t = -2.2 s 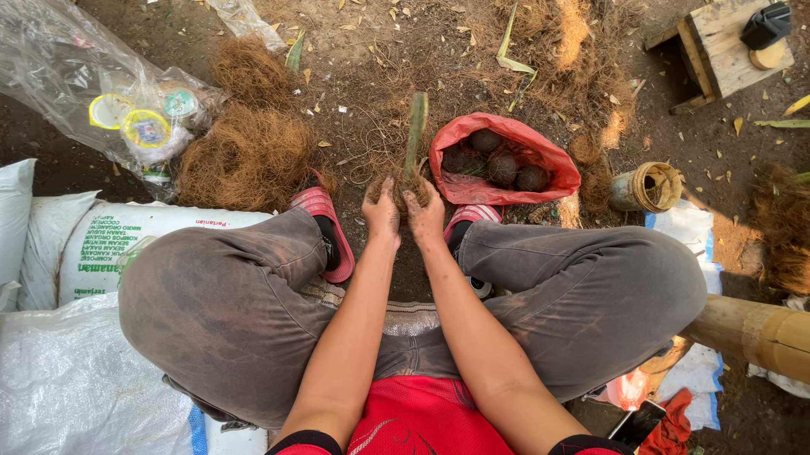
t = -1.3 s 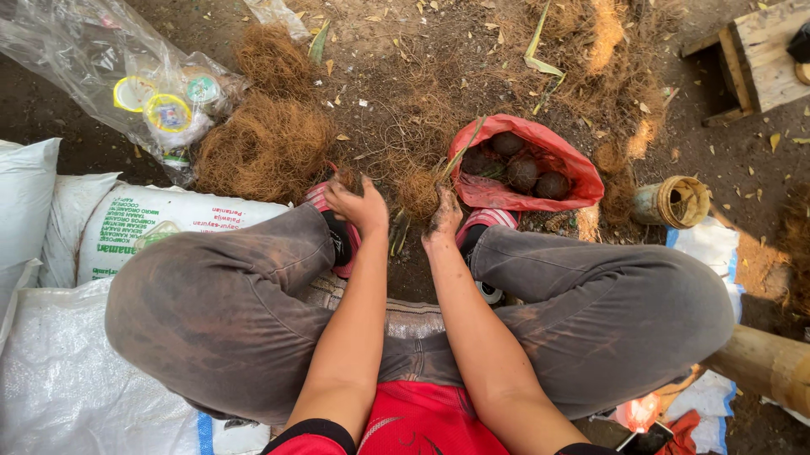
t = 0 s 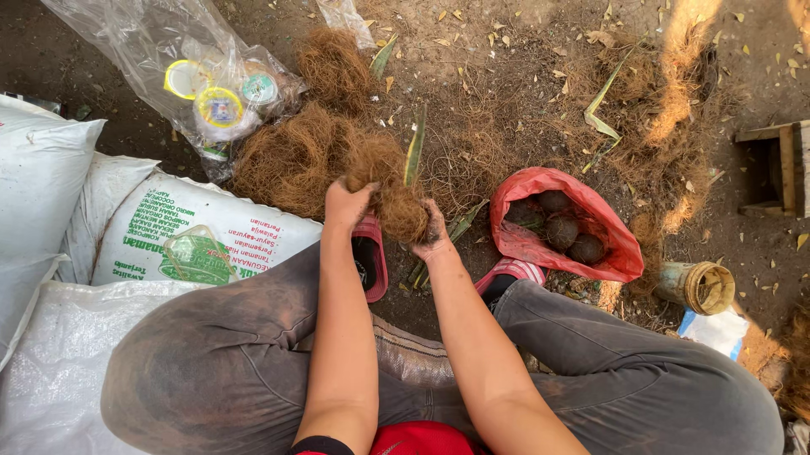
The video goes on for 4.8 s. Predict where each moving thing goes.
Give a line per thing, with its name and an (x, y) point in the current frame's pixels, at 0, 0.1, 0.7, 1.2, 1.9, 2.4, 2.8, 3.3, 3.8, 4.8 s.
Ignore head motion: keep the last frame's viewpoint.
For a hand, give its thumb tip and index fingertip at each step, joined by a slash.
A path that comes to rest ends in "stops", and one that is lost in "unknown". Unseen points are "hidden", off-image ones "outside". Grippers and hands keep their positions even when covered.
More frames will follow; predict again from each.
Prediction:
snake plant with fiber-wrapped root ball: (405, 216) (405, 213) (439, 214) (497, 244) (483, 232) (467, 234) (469, 238) (456, 237) (461, 233) (463, 231)
clump of brown coconut fiber: (370, 163) (348, 161) (368, 147) (451, 201) stops
left hand: (375, 186)/(365, 181) (349, 172)/(332, 161) (373, 159)/(349, 148) (500, 275)/(494, 242) (466, 242)/(457, 227) (480, 260)/(447, 214) (443, 237)/(442, 210) (437, 225)/(420, 211) (447, 229)/(432, 211) (438, 226)/(439, 214)
right hand: (424, 198)/(403, 196) (424, 195)/(403, 192) (461, 198)/(444, 195) (499, 223)/(499, 216) (516, 227)/(506, 215) (498, 234)/(487, 214) (464, 246)/(482, 218) (477, 240)/(474, 212) (487, 227)/(483, 219) (466, 248)/(482, 224)

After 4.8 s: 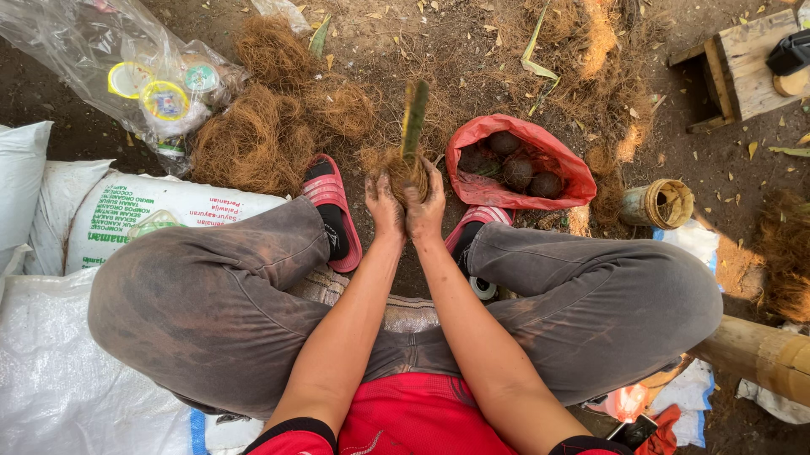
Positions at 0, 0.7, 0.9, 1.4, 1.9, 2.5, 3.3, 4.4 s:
snake plant with fiber-wrapped root ball: (405, 176) (422, 193) (425, 192) (411, 180) (414, 182) (416, 192) (417, 188) (416, 184)
left hand: (382, 176)/(383, 166) (407, 175)/(392, 165) (408, 174)/(411, 166) (400, 175)/(394, 168) (412, 181)/(405, 171) (398, 174)/(403, 169) (407, 175)/(405, 168) (417, 183)/(407, 169)
right hand: (407, 187)/(422, 165) (431, 184)/(430, 166) (438, 184)/(434, 166) (431, 176)/(427, 168) (419, 177)/(420, 170) (422, 184)/(421, 173) (422, 181)/(428, 171) (425, 178)/(424, 171)

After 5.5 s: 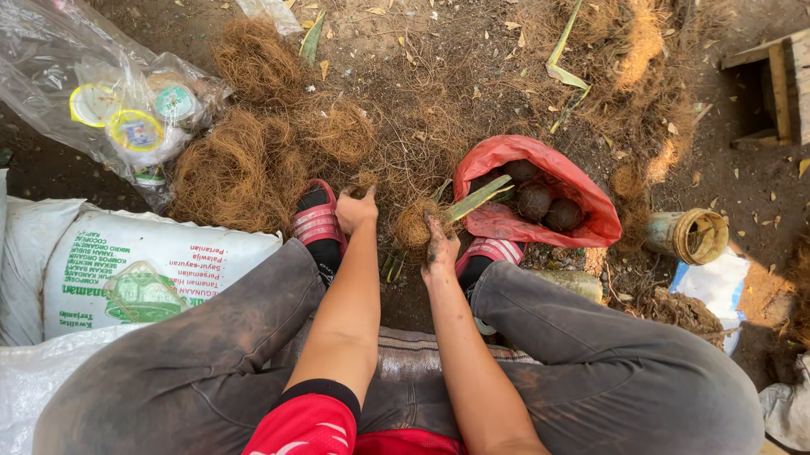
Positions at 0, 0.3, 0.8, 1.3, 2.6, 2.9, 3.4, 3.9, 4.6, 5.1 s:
snake plant with fiber-wrapped root ball: (419, 224) (418, 221) (408, 230) (418, 234) (407, 227) (401, 230) (401, 227) (404, 232) (408, 234) (421, 247)
small tuft of coconut fiber: (362, 182) (351, 184) (334, 210) (412, 285) hidden hidden hidden hidden hidden hidden
left hand: (372, 189)/(353, 192) (354, 184)/(340, 186) (339, 205)/(326, 194) (429, 284)/(420, 268) (355, 247)/(343, 232) (371, 228)/(397, 213) (402, 239)/(381, 219) (393, 232)/(388, 217) (383, 227)/(387, 219) (395, 234)/(390, 221)
right hand: (428, 222)/(434, 218) (429, 218)/(433, 214) (424, 219)/(416, 212) (429, 215)/(430, 210) (428, 220)/(423, 210) (423, 224)/(417, 214) (415, 224)/(420, 214) (411, 230)/(418, 219) (407, 233)/(416, 226) (417, 239)/(421, 227)

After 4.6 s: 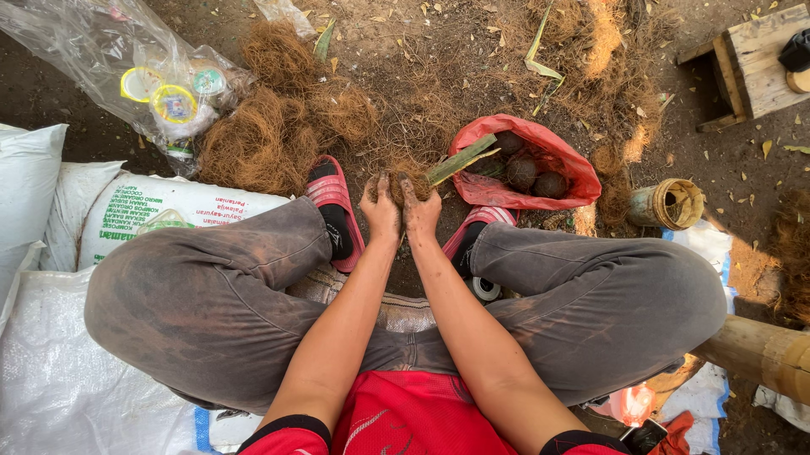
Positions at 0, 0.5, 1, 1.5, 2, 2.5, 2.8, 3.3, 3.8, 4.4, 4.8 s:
snake plant with fiber-wrapped root ball: (405, 185) (417, 191) (417, 183) (420, 191) (417, 189) (415, 186) (420, 189) (413, 187) (425, 189) (416, 190) (423, 191)
left hand: (383, 178)/(386, 175) (393, 177)/(389, 169) (402, 173)/(400, 166) (397, 172)/(413, 169) (405, 179)/(401, 169) (392, 185)/(400, 163) (397, 171)/(406, 166) (401, 176)/(403, 169) (410, 174)/(411, 165) (406, 180)/(400, 170) (401, 172)/(407, 167)
right hand: (404, 181)/(412, 178) (413, 183)/(416, 175) (416, 179)/(431, 163) (418, 184)/(423, 172) (416, 178)/(427, 167) (424, 175)/(433, 171) (415, 181)/(423, 171) (417, 180)/(429, 165) (429, 181)/(439, 172) (422, 178)/(426, 174) (427, 182)/(434, 175)

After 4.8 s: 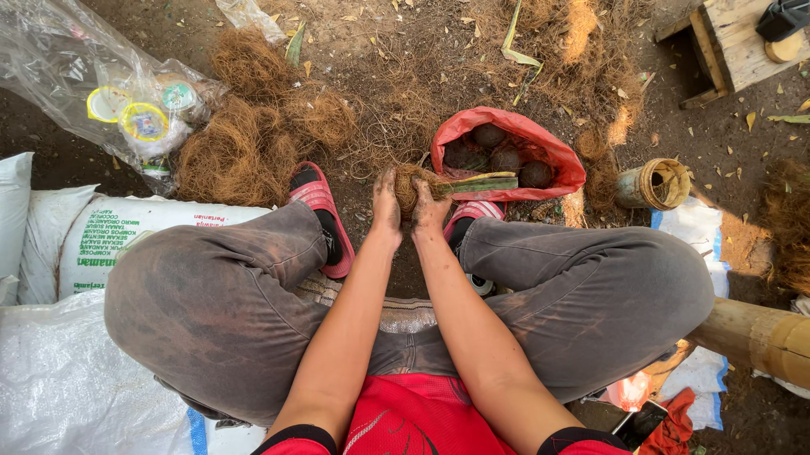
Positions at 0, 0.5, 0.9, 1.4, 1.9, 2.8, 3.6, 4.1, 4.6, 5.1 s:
snake plant with fiber-wrapped root ball: (411, 188) (403, 185) (407, 188) (407, 192) (409, 191) (410, 186) (413, 171) (400, 184) (373, 191) (398, 176)
clump of brown coconut fiber: (325, 118) (325, 118) (325, 118) (325, 118) (325, 118) (325, 118) (325, 118) (323, 112) (354, 158) (306, 145)
left hand: (388, 171)/(394, 166) (399, 179)/(391, 169) (397, 175)/(391, 163) (382, 179)/(389, 173) (383, 183)/(372, 172) (431, 196)/(407, 168) (352, 156)/(338, 138) (328, 121)/(316, 116) (357, 166)/(347, 155) (276, 146)/(262, 144)
right hand: (415, 180)/(422, 172) (423, 178)/(415, 172) (416, 180)/(421, 172) (407, 184)/(413, 171) (423, 181)/(421, 174) (430, 179)/(413, 173) (428, 157)/(421, 153) (409, 168)/(408, 165) (373, 175)/(365, 159) (419, 160)/(392, 152)

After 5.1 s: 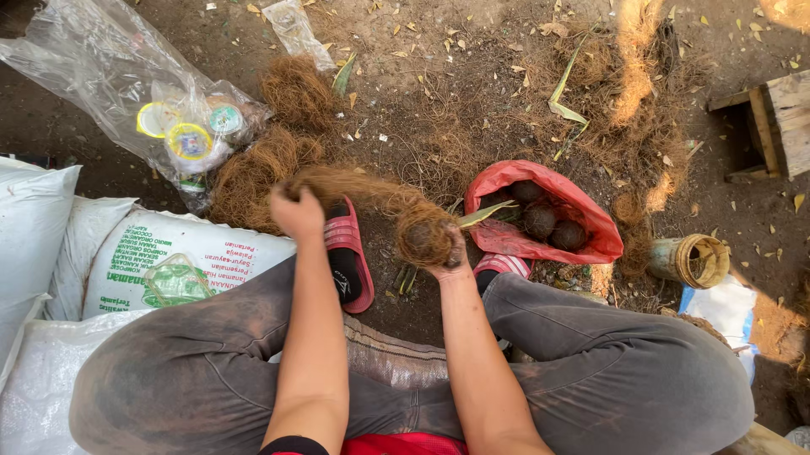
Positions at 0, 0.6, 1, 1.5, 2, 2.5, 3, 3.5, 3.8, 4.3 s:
snake plant with fiber-wrapped root ball: (425, 236) (432, 247) (433, 245) (457, 255) (415, 242) (428, 229) (419, 229) (418, 230) (413, 232) (401, 239)
clump of brown coconut fiber: (335, 185) (344, 171) (335, 189) (355, 186) (342, 171) (342, 171) (342, 171) (342, 171) (342, 165) (357, 175)
left hand: (305, 187)/(291, 184) (312, 179)/(265, 158) (392, 224)/(399, 201) (370, 208)/(339, 187) (385, 189)/(411, 188) (373, 209)/(365, 188) (412, 224)/(393, 203) (344, 211)/(328, 211) (367, 200)/(351, 183) (338, 188)/(331, 184)
right hand: (449, 225)/(422, 209) (458, 238)/(419, 209) (461, 228)/(424, 211) (486, 234)/(449, 212) (428, 228)/(424, 216) (443, 213)/(436, 206) (432, 222)/(436, 211) (438, 218)/(431, 211) (432, 220)/(424, 214) (417, 222)/(404, 218)

